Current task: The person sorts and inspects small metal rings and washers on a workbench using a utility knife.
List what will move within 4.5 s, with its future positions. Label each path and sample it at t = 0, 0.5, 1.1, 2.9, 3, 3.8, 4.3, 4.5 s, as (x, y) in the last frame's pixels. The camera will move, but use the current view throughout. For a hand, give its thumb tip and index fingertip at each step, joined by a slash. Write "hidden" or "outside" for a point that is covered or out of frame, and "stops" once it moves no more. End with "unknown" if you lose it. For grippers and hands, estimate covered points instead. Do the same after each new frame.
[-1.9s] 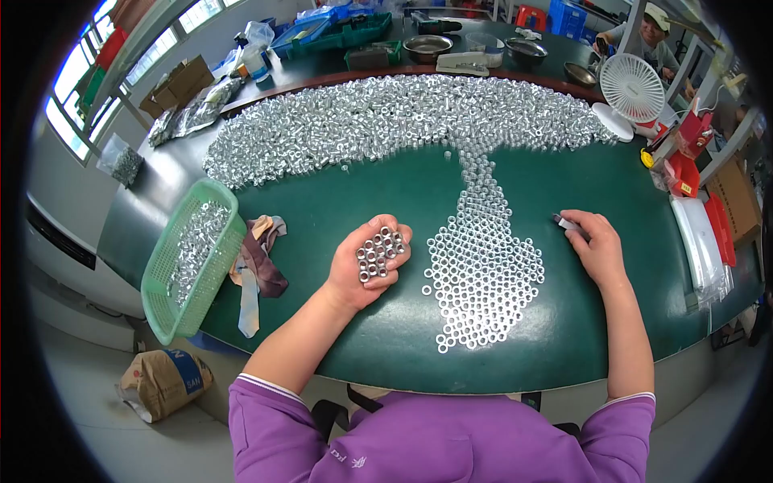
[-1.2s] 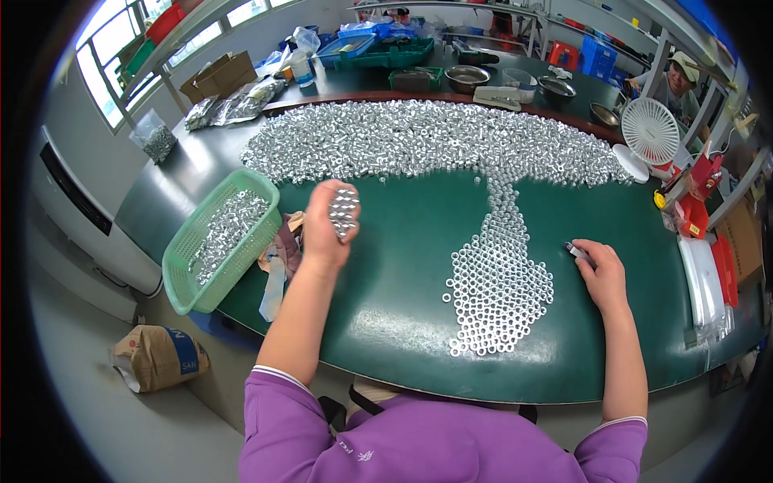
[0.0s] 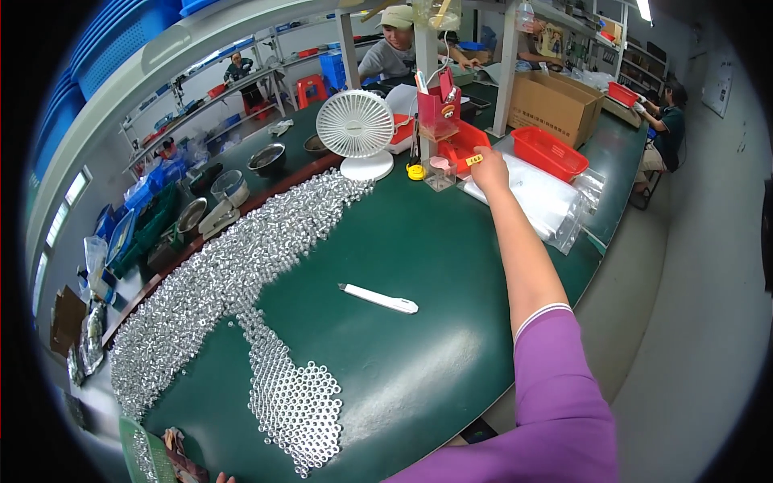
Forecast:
red plastic parts bin with yellow label: (464, 146) (461, 145) (479, 131) (228, 435) (229, 435) (244, 436) (228, 421) (218, 416)
left hand: outside/(231, 480) outside/(232, 482) outside (192, 437)/(208, 402) (191, 436)/(207, 402) (189, 418)/(221, 400) (188, 426)/(216, 393) (184, 430)/(207, 394)
right hand: (475, 163)/(480, 150) (467, 149)/(496, 142) (489, 130)/(520, 130) (327, 447)/(314, 428) (326, 447)/(314, 429) (333, 452)/(321, 432) (337, 429)/(315, 395) (329, 422)/(312, 391)

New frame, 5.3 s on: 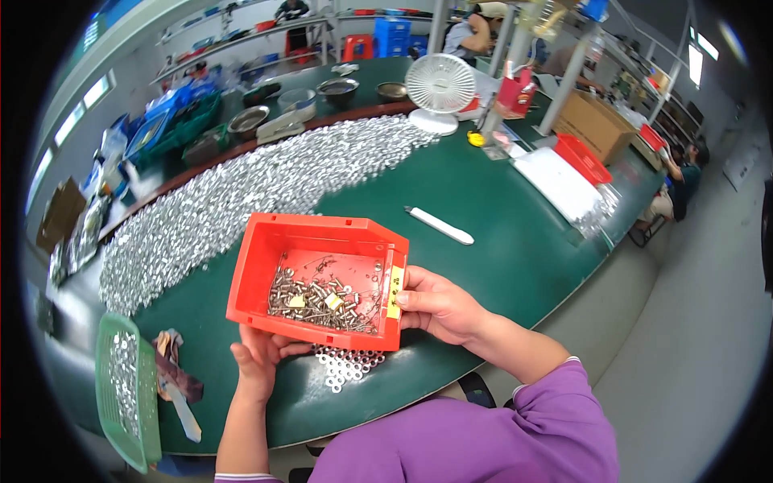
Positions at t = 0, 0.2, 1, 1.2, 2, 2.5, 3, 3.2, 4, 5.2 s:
white utility knife: (440, 225) (440, 225) (440, 225) (440, 225) (440, 225) (406, 220) (428, 208) (428, 213) (416, 220) hidden
red plastic parts bin with yellow label: (320, 280) (419, 215) (537, 130) (519, 129) (510, 136) stops
handful of silver metal rings: hidden hidden hidden hidden hidden (299, 317) (291, 343) (291, 343) hidden hidden
left hand: (225, 343)/(263, 294) (224, 334)/(229, 288) (280, 417)/(261, 397) (279, 419)/(264, 401) (353, 414)/(287, 360) (320, 352)/(267, 278) (278, 368)/(228, 310) (305, 382)/(260, 332) (302, 360)/(295, 344) unknown
right hand: (398, 295)/(377, 280) (502, 253)/(481, 234) (543, 139)/(543, 137) (527, 139)/(527, 134) (468, 213)/(464, 190) (423, 233)/(416, 220) (436, 210)/(414, 217) (435, 211)/(413, 223) (422, 218)/(404, 232) unknown

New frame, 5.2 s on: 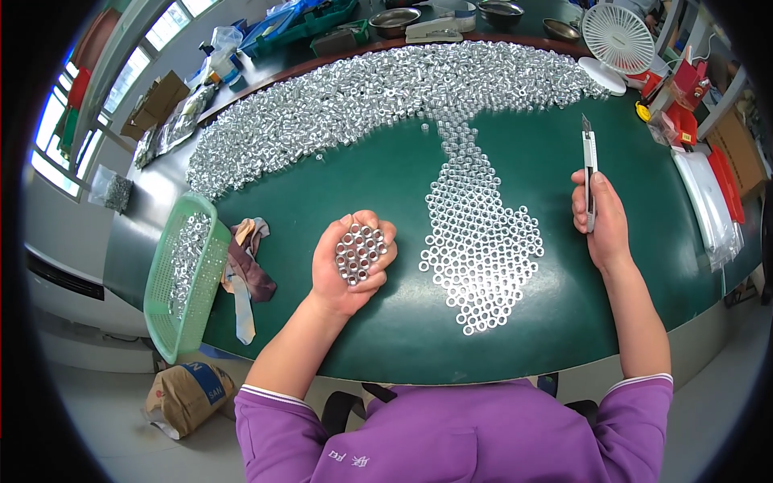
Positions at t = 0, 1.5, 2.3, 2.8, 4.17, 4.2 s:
white utility knife: hidden (406, 236) (425, 238) (413, 243) hidden hidden
handful of silver metal rings: hidden (373, 260) (354, 247) (355, 249) (350, 242) (346, 242)

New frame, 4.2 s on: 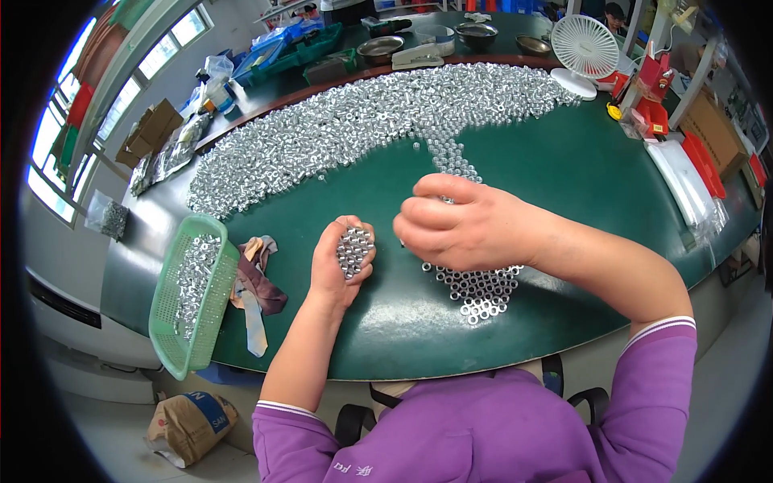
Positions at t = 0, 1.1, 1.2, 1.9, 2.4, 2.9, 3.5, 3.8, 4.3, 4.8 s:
white utility knife: hidden (405, 241) (403, 229) (414, 232) (400, 209) (418, 233) (414, 259) (442, 261) (549, 206) (548, 190)
handful of silver metal rings: (353, 251) (349, 251) (348, 249) (348, 251) (354, 254) (345, 249) (348, 251) (347, 252) (281, 237) hidden
left hand: (342, 217)/(358, 226) (329, 217)/(346, 221) (329, 215)/(346, 221) (327, 216)/(350, 223) (338, 217)/(355, 225) (329, 214)/(350, 224) (329, 215)/(352, 226) (330, 217)/(354, 228) (256, 210)/(276, 214) (180, 266)/(168, 272)
right hand: (442, 239)/(422, 232) (426, 250)/(407, 228) (433, 234)/(406, 215) (429, 240)/(415, 221) (434, 207)/(417, 197) (414, 248)/(397, 213) (407, 274)/(376, 237) (440, 270)/(440, 260) (531, 214)/(534, 223) (531, 206)/(526, 214)

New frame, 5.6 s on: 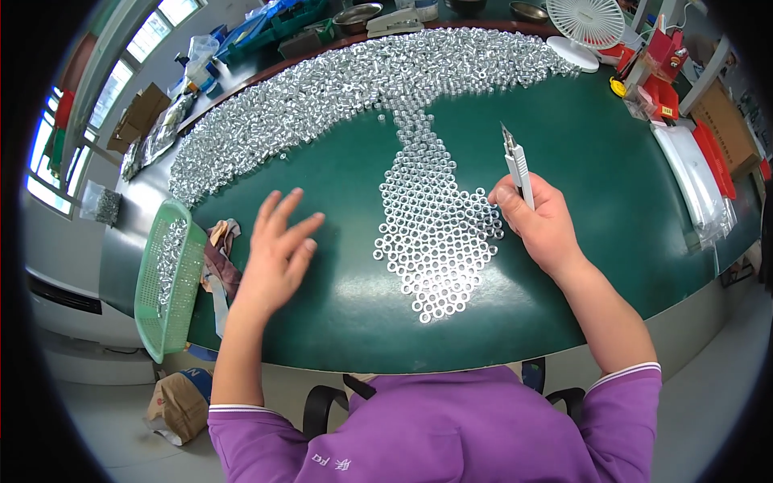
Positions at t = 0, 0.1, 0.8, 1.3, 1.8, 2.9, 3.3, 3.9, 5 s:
white utility knife: (519, 171) (515, 174) (525, 159) (523, 154) (533, 151) (553, 135) (548, 135) (550, 149) (541, 155)
handful of silver metal rings: hidden hidden hidden (371, 252) (376, 260) (376, 261) (329, 243) (330, 246) (336, 245)
left hand: (304, 246)/(309, 220) (333, 268)/(342, 239) (363, 181)/(365, 142) (376, 271)/(376, 207) (391, 312)/(375, 226) (376, 270)/(375, 258) (319, 205)/(335, 213) (321, 207)/(340, 220) (326, 208)/(347, 220)
right hand: (498, 192)/(492, 197) (497, 195)/(490, 200) (504, 179)/(498, 184) (504, 176)/(499, 181) (511, 169)/(505, 177) (531, 145)/(522, 158) (527, 149)/(519, 161) (526, 162)/(519, 177) (520, 171)/(514, 180)

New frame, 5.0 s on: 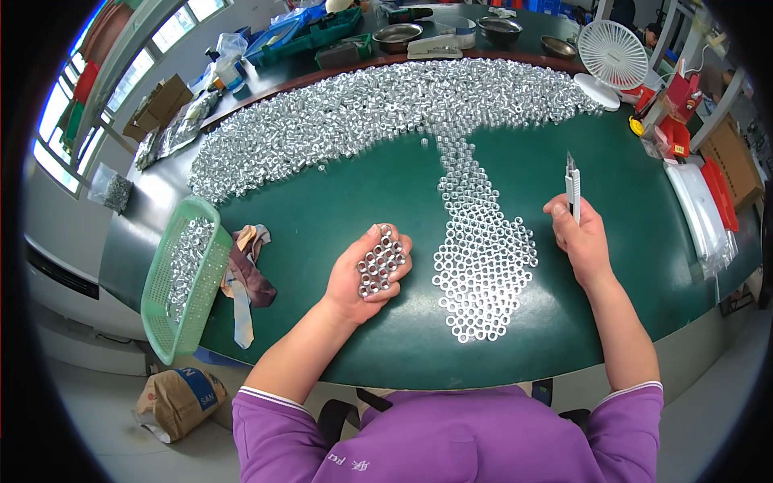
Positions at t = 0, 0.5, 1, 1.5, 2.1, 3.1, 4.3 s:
white utility knife: (574, 193) (438, 269) (411, 272) (424, 264) (471, 201) (468, 268) (418, 300)
handful of silver metal rings: (380, 262) (390, 266) (389, 278) (385, 272) (377, 258) hidden hidden
single silver metal ring: hidden hidden hidden (385, 249) (439, 171) (429, 249) (388, 292)
left hand: (374, 225)/(394, 240) (386, 228)/(399, 238) (389, 232)/(405, 243) (384, 229)/(398, 241) (373, 222)/(390, 235) (264, 251)/(267, 237) (382, 297)/(379, 284)
right hand: (554, 206)/(548, 214) (456, 283)/(456, 260) (429, 286)/(399, 250) (430, 272)/(397, 241) (473, 212)/(449, 171) (474, 279)/(443, 247) (427, 311)/(411, 286)

